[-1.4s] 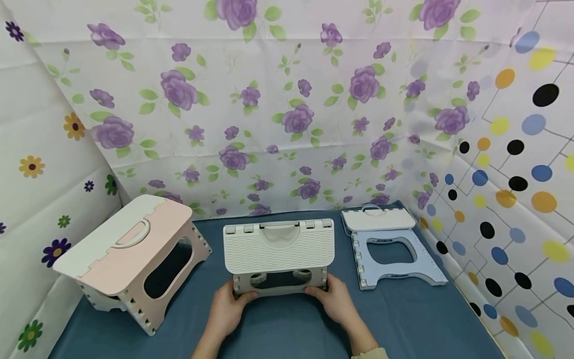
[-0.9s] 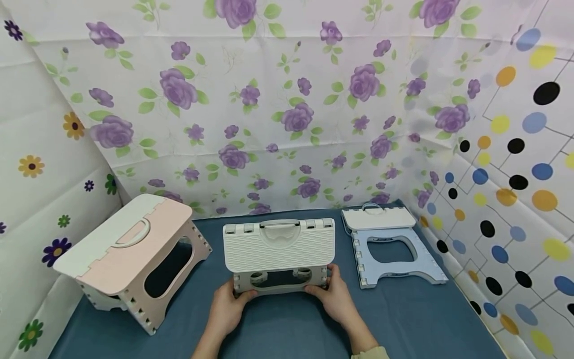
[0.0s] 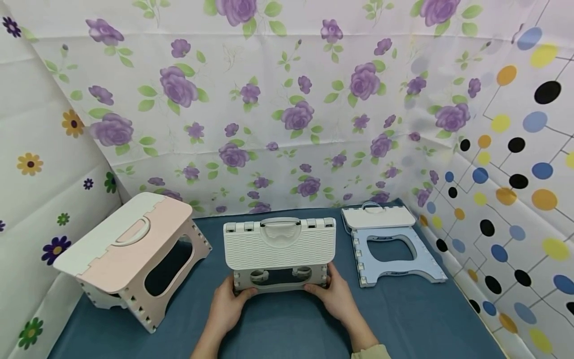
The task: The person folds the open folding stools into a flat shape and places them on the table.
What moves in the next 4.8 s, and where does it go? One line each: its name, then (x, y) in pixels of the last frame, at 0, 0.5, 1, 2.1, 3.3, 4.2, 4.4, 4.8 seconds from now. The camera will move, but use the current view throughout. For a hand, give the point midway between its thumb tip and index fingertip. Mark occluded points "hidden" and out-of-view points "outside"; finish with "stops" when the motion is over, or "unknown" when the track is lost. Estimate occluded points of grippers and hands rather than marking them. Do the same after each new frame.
right hand: (307, 265) (309, 264) (307, 266) (308, 271) (307, 275) (311, 273) (312, 272) (316, 274)

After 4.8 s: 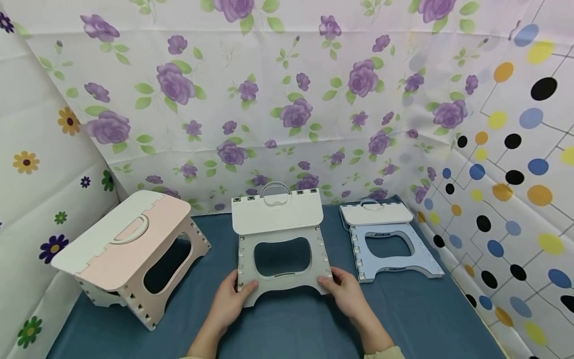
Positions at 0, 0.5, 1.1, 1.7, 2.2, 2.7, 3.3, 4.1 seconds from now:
gray and white folding stool: (281, 244) (284, 246) (292, 247) (303, 243) stops
left hand: (254, 272) (257, 272) (262, 266) (271, 266) (272, 268) (272, 273) stops
right hand: (315, 271) (318, 268) (329, 262) (338, 258) (341, 259) (332, 263) (327, 266) (327, 268)

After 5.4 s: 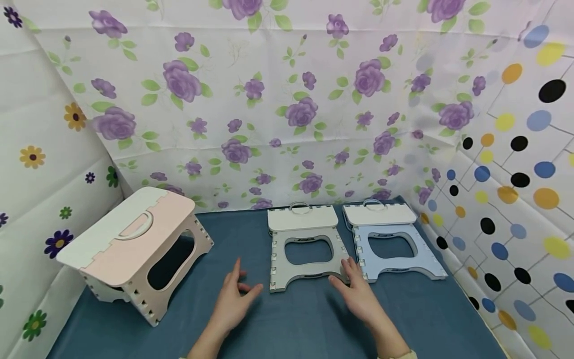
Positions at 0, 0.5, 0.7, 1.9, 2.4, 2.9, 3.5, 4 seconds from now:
left hand: (248, 267) (220, 275) (209, 280) (146, 310) (117, 305) (99, 296) (93, 282) (106, 268)

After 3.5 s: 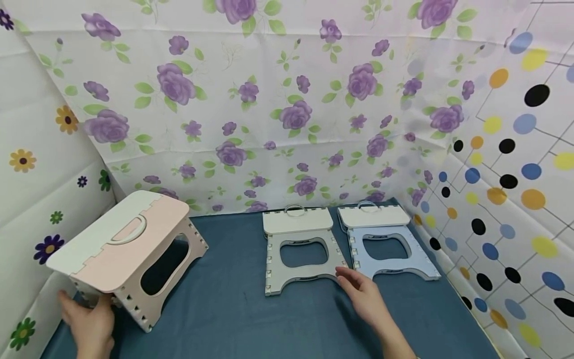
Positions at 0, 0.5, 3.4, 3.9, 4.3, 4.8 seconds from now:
pink and white folding stool: (130, 255) (130, 255) hidden (183, 272) stops
left hand: (85, 287) (97, 273) unknown
right hand: (333, 268) (329, 270) (277, 281) (262, 282) (245, 282) (230, 284)

